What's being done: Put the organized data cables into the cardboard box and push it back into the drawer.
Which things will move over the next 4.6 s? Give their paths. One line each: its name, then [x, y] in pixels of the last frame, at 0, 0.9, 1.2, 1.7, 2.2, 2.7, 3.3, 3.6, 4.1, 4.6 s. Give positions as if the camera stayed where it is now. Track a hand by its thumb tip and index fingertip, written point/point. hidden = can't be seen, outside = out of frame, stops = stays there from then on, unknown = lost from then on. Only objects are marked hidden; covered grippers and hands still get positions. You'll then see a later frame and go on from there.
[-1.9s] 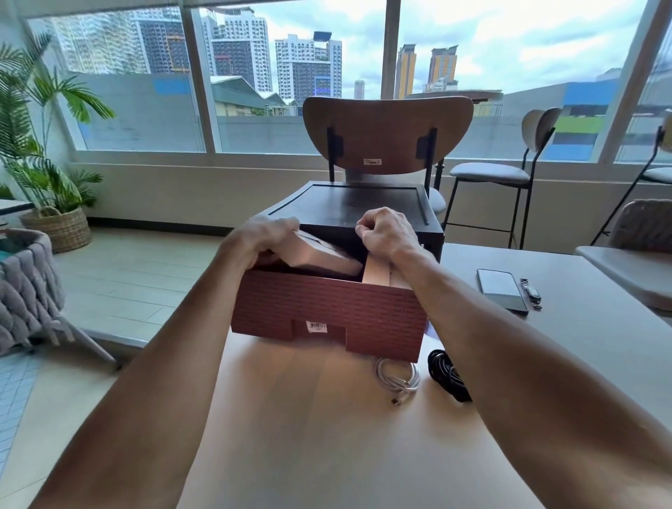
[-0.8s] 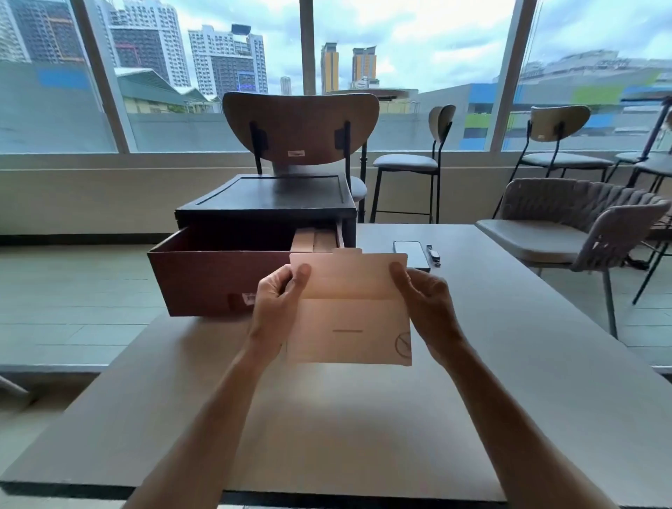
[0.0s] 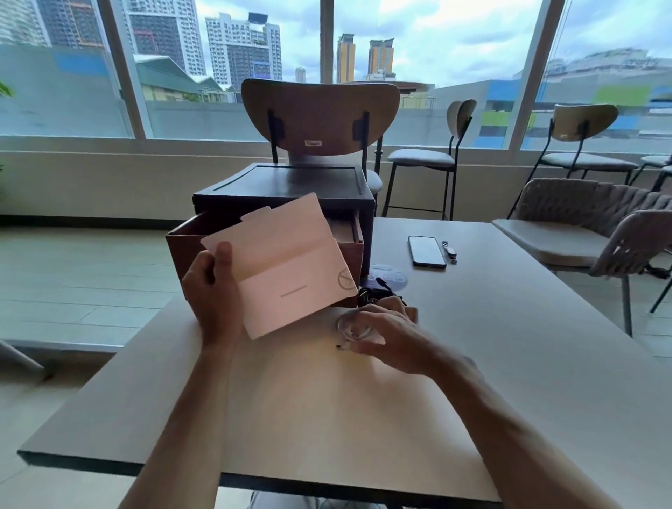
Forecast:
small cardboard box: [288, 271] [358, 322] [357, 320] [337, 307] [335, 306] [341, 309] [346, 312] [342, 310] [346, 308] [350, 307]
coiled white cable: [354, 326] [380, 293] [374, 296] hidden hidden hidden hidden hidden hidden hidden
coiled black cable: [375, 295] [375, 295] [375, 295] [375, 295] [402, 295] [398, 275] [327, 284] [327, 293] hidden hidden
left hand: [224, 245]/[228, 279] [312, 269]/[312, 297] [312, 267]/[311, 297] [288, 257]/[290, 286] [285, 258]/[289, 284] [289, 258]/[295, 283] [289, 260]/[294, 285] [290, 259]/[294, 284] [287, 261]/[293, 278] [267, 263]/[301, 279]
right hand: [350, 342]/[346, 326] [398, 283]/[396, 280] [383, 298]/[376, 300] [395, 323]/[393, 296] [405, 305]/[404, 300] [427, 270]/[408, 272] [344, 276]/[337, 273] [342, 285]/[340, 295] [393, 285]/[391, 277] [399, 295]/[397, 289]

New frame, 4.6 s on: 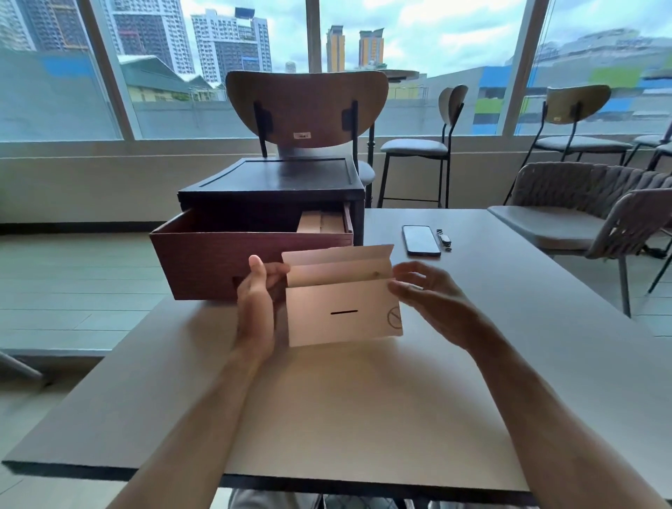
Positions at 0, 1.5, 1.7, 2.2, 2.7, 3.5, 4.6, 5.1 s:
small cardboard box: [341, 299] [363, 304] [365, 308] [366, 308] [365, 309] [371, 300] [378, 260] [268, 204]
left hand: [254, 258]/[291, 273] [323, 296]/[320, 277] [324, 299]/[326, 287] [336, 294]/[343, 286] [362, 310]/[372, 289] [364, 299]/[368, 262] [381, 307]/[373, 251] [263, 213]/[258, 187]
right hand: [391, 285]/[390, 279] [409, 284]/[396, 262] [410, 286]/[397, 273] [418, 278]/[394, 262] [394, 293]/[382, 270] [389, 284]/[387, 254] [404, 229]/[407, 224] [330, 195]/[342, 180]

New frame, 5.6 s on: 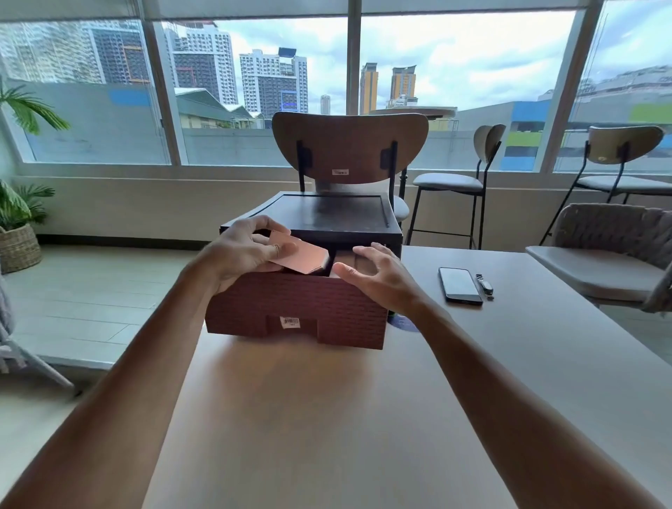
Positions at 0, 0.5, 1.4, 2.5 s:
reddish-brown drawer: [296, 304] [297, 306] [301, 283] [309, 269]
left hand: [295, 249]/[291, 236] [292, 273]/[283, 240] [259, 255]/[223, 227] [263, 274]/[223, 263]
right hand: [336, 266]/[353, 248] [336, 272]/[362, 245] [352, 262]/[397, 221] [377, 273]/[395, 253]

